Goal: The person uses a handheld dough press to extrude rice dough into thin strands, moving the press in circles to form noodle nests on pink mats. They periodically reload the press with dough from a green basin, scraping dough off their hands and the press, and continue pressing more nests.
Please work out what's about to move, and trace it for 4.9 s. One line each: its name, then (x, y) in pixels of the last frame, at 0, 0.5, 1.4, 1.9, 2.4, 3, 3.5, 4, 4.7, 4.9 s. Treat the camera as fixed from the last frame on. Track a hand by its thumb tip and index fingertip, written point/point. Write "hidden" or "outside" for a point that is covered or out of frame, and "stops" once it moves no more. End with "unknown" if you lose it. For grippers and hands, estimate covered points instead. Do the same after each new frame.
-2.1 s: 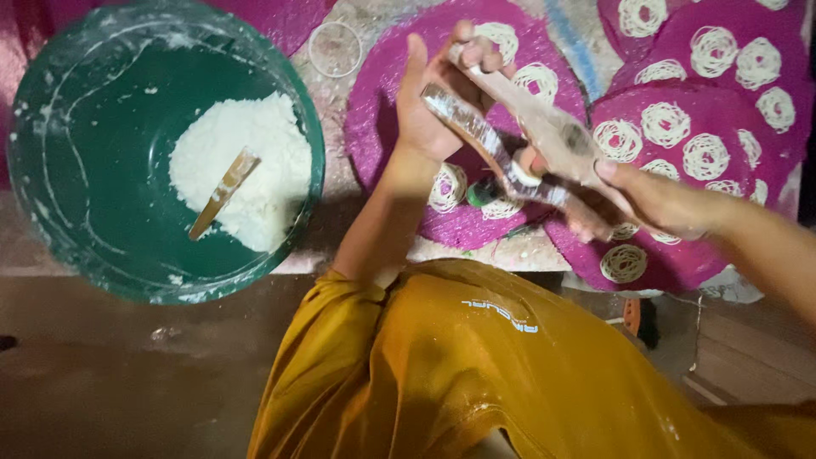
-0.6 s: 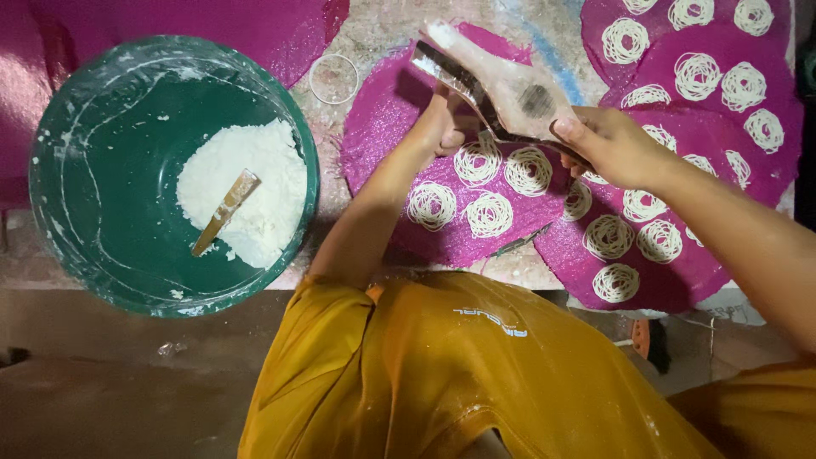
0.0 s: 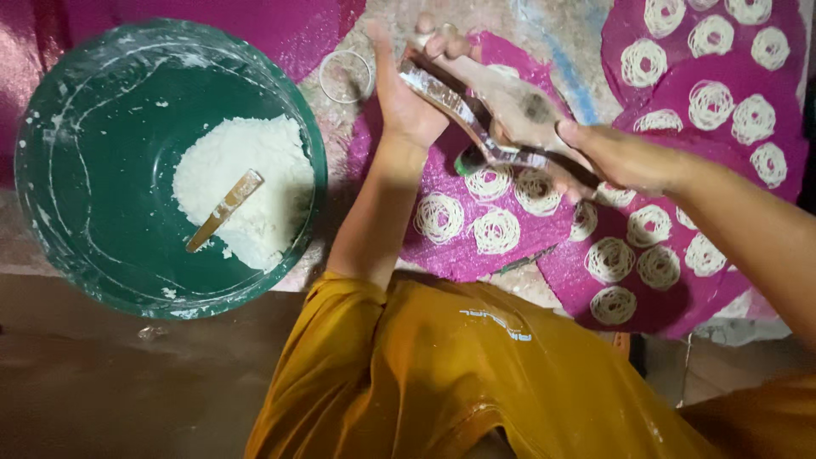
wooden hand dough press: (507, 121) (500, 88) (489, 63) (476, 120) (454, 101) (449, 71) (463, 35) (306, 262) (206, 211) (217, 166)
left hand: (370, 31)/(421, 39) (372, 11)/(408, 36) (425, 42)/(467, 64) (336, 62)/(382, 46) (322, 56)/(358, 76) (324, 27)/(356, 34) (403, 80)/(397, 66) (356, 337)/(402, 314) (166, 279)/(223, 236) (224, 210)/(253, 210)
right hand: (564, 125)/(560, 178) (541, 96)/(557, 136) (535, 79)/(536, 98) (530, 107)/(536, 157) (494, 102)/(513, 121) (491, 79)/(507, 92) (499, 55)/(507, 69) (404, 235)/(404, 167) (310, 149)/(307, 124) (245, 63)/(194, 57)

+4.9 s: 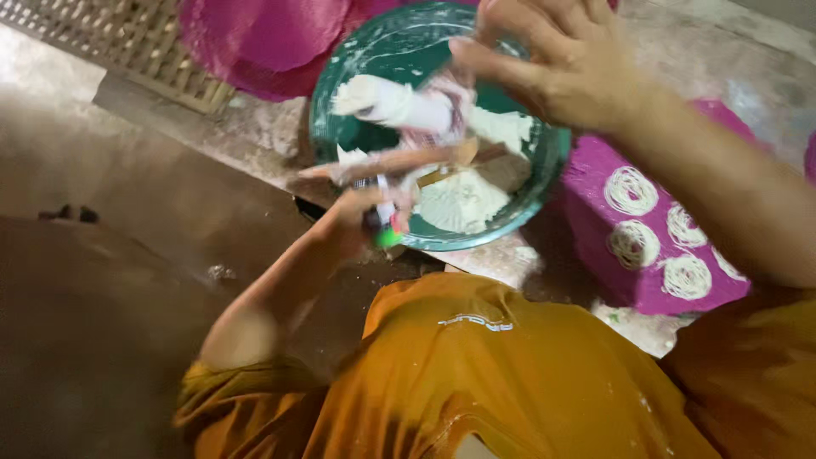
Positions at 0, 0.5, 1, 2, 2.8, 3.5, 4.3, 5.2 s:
wooden hand dough press: (402, 153) (365, 137) (364, 131) (375, 100) (351, 104) (523, 166) (661, 245) (793, 345)
flat metal knife: (433, 176) (478, 188) (516, 198) (457, 101) (418, 124) (414, 171) (411, 211) (411, 211)
round pink mesh mat: (663, 214) (663, 214) (663, 214) (663, 214) (663, 214) (663, 214) (663, 214) (609, 214)
left hand: (393, 190)/(408, 200) (385, 145)/(369, 130) (382, 136)/(366, 111) (403, 122)/(376, 88) (357, 118)/(343, 110) (484, 197)/(482, 171) (637, 262)/(656, 232) (525, 233)/(523, 228)
right hand: (508, 81)/(487, 63) (468, 182)/(460, 171) (521, 207)/(509, 203) (476, 131)/(464, 105) (479, 130)/(454, 125) (606, 143)/(636, 53) (689, 332)/(658, 254) (700, 374)/(713, 348)

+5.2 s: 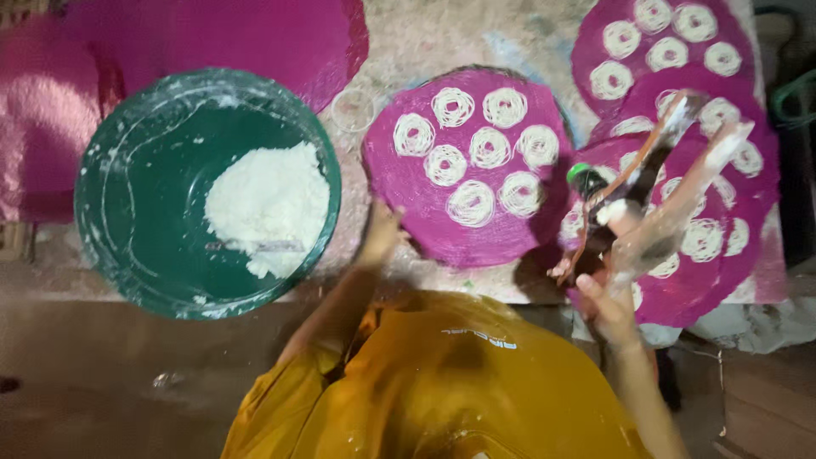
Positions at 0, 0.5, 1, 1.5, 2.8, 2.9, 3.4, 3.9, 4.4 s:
wooden hand dough press: (637, 217) (485, 206) (474, 202) (457, 188) (487, 203) (508, 213) (569, 217) (561, 212) (575, 200)
left hand: (407, 215)/(406, 210) (362, 194)/(348, 151) (360, 155)/(373, 147) (348, 136)/(367, 142) (357, 153)/(411, 122) (380, 129)/(438, 123) (482, 128)/(502, 148) (476, 131)/(496, 152) (507, 140)/(541, 163)
right hand: (581, 277)/(587, 248) (544, 248)/(505, 255) (523, 220)/(535, 258) (498, 209)/(528, 240) (544, 217)/(538, 260) (567, 224)/(559, 270) (608, 243)/(615, 277) (604, 237)/(610, 278) (614, 229)/(625, 258)

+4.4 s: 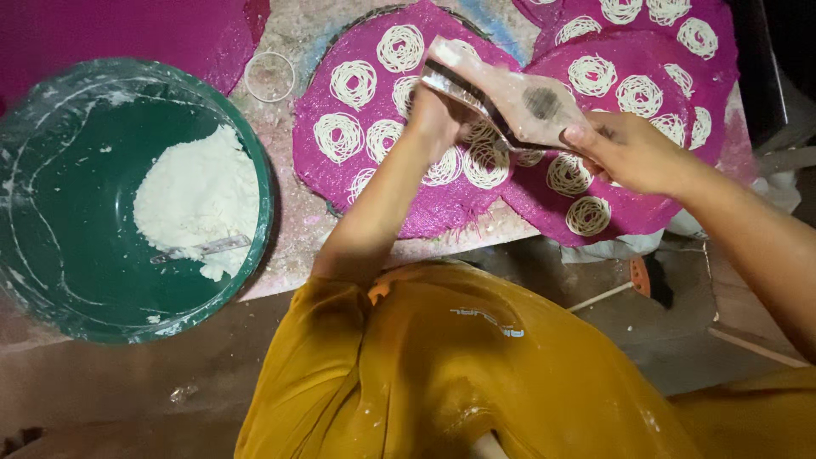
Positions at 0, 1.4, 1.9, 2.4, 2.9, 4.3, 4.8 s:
wooden hand dough press: (523, 111) (341, 23) (417, 60) (463, 67) (644, 115) (385, 131) (380, 129)
round pink mesh mat: (127, 28) (127, 28) outside outside outside (212, 114) (212, 114)
left hand: (440, 62)/(482, 80) outside (101, 25)/(71, 5) outside outside (252, 93)/(283, 113) (247, 95)/(278, 111)
right hand: (567, 132)/(585, 161) (374, 55)/(346, 68) (426, 109)/(411, 106) (471, 127)/(451, 103) (633, 179)/(587, 148) (433, 138)/(453, 149) (424, 130)/(448, 143)

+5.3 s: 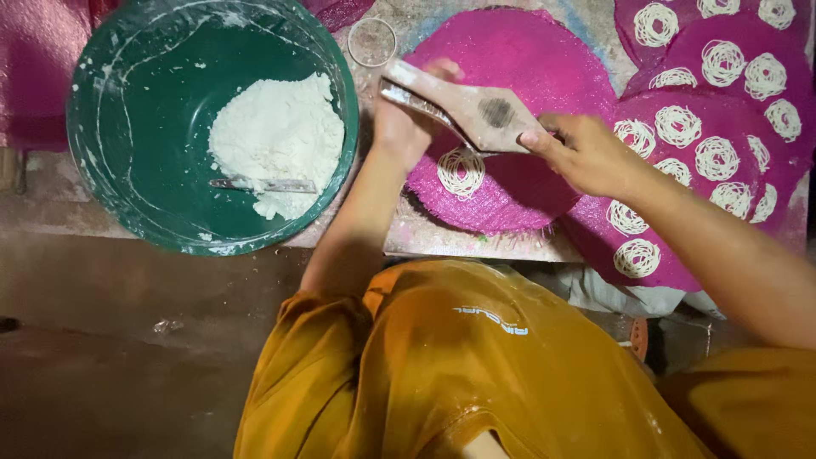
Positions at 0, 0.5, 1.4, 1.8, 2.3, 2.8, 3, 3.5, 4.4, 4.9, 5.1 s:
wooden hand dough press: (482, 117) (489, 92) (222, 209) (138, 113) (86, 94) (88, 95) (121, 107) (77, 103) (99, 114) stops
flat metal knife: (263, 185) (263, 185) (263, 185) (263, 185) (263, 185) (263, 185) (263, 185) (263, 185) (232, 167) (240, 150) (272, 156)
left hand: (395, 74)/(431, 77) (420, 150)/(411, 119) (193, 234)/(189, 189) (189, 163)/(213, 156) (128, 106)/(75, 82) (137, 95)/(90, 69) (152, 107)/(90, 79) (113, 100)/(56, 85) (130, 105)/(64, 90) (125, 102)/(39, 83) (133, 104)/(46, 82)
right hand: (524, 136)/(535, 147) (524, 120)/(531, 123) (311, 179)/(318, 164) (182, 4)/outside outside (249, 127)/(222, 101) (245, 103)/(232, 86) (228, 91)/(216, 71) (288, 158)/(277, 141) (296, 158)/(284, 148) (339, 152)/(341, 147)

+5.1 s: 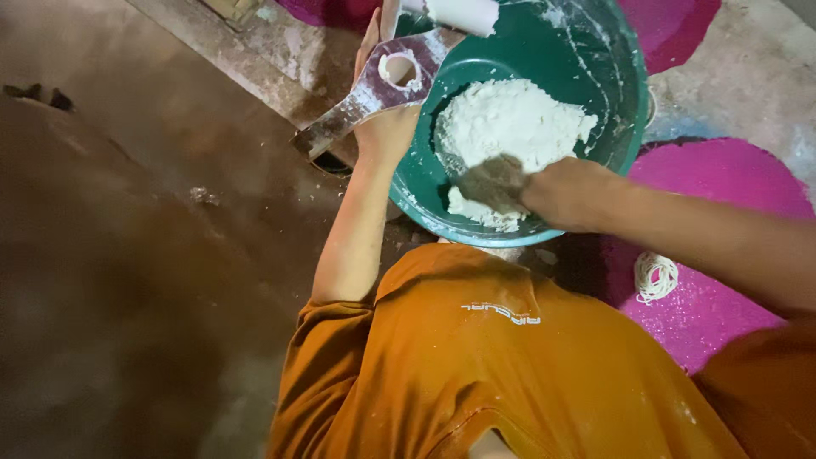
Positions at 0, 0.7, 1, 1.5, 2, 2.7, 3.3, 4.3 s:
wooden hand dough press: (402, 64) (411, 59) (450, 104) (436, 86) (438, 89) (451, 61) (480, 106) (636, 267)
flat metal knife: (504, 185) (540, 175) (574, 111) (558, 100) (542, 107) (527, 78) (493, 131) (476, 137)
left hand: (427, 68)/(389, 12) (433, 79)/(405, 34) (477, 117)/(469, 59) (466, 117)/(452, 56) (467, 117)/(455, 58) (465, 93)/(461, 57) (473, 112)/(459, 31) (588, 264)/(608, 251)
right hand: (548, 210)/(545, 204) (569, 186)/(571, 177) (632, 127)/(593, 115) (647, 143)/(612, 118) (598, 144)/(556, 103) (570, 143)/(562, 102) (531, 156)/(518, 135) (724, 329)/(782, 303)

